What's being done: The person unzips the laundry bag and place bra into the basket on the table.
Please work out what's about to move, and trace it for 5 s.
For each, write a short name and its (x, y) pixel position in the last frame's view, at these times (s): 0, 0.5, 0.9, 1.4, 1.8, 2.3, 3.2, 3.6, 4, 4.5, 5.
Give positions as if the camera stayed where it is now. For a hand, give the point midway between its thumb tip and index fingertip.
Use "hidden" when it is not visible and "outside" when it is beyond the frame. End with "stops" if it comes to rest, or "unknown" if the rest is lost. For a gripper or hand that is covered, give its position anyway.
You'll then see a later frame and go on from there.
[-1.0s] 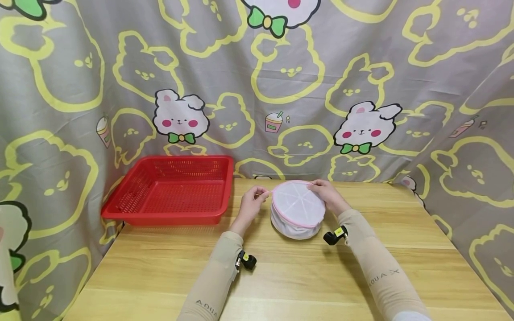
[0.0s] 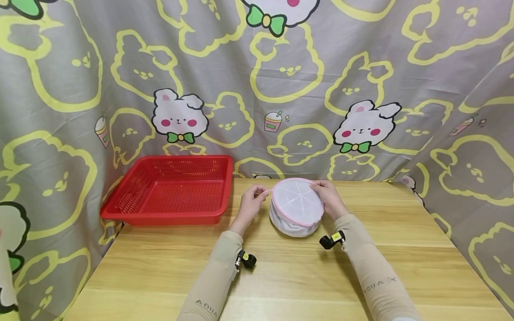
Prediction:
right hand: (311, 186) (313, 187) (314, 187) (316, 187) (317, 187) (316, 188) (322, 186) (319, 176) (309, 172) (301, 180) (301, 184)

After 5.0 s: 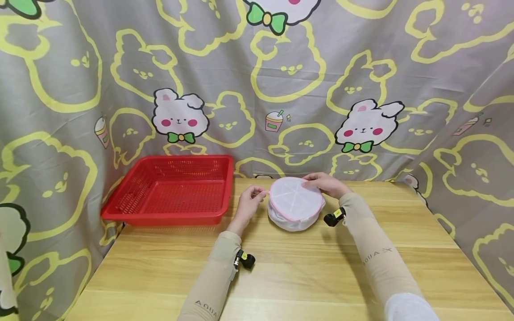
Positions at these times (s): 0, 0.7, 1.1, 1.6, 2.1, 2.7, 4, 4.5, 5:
right hand: (303, 184) (304, 187) (304, 186) (307, 185) (310, 185) (310, 186) (314, 189) stops

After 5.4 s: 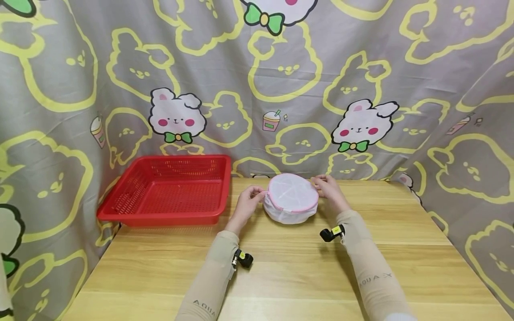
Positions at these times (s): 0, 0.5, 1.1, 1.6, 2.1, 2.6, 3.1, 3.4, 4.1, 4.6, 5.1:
right hand: (316, 178) (306, 173) (297, 178) (296, 183) (298, 182) (298, 181) (300, 182) (302, 183) (305, 185) (308, 187) (309, 187)

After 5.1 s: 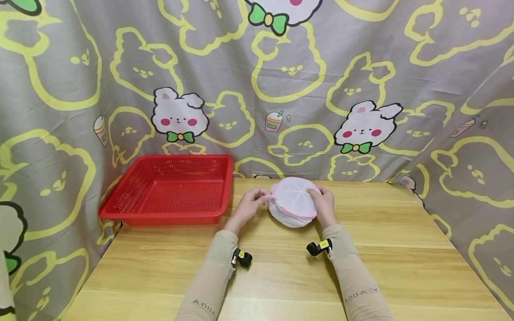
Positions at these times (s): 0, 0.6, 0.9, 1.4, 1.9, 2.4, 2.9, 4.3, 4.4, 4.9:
right hand: (312, 188) (312, 188) (313, 188) (313, 189) (312, 190) (314, 190) (317, 190) (317, 195) (318, 196) (321, 197)

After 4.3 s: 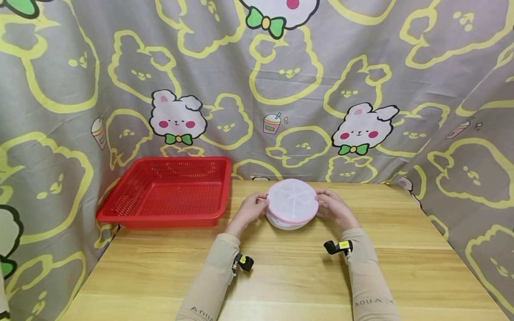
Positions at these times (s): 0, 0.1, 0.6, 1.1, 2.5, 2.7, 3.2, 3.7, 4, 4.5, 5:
left hand: (269, 200) (269, 200) (267, 202) (271, 208) (269, 193) (268, 193) (267, 192) (260, 190) (261, 192) stops
right hand: (315, 197) (316, 198) (319, 199) (315, 192) (318, 207) (316, 210) (316, 213) (322, 210) (323, 199) (312, 193) (309, 210)

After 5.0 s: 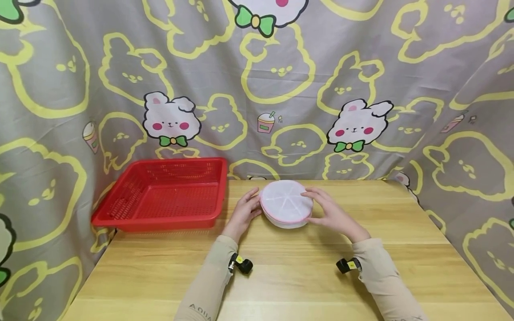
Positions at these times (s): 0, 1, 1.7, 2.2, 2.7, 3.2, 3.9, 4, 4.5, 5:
right hand: (305, 209) (300, 213) (300, 215) (303, 222) (304, 223) (304, 219) (306, 209) (305, 207) (305, 202) (307, 200)

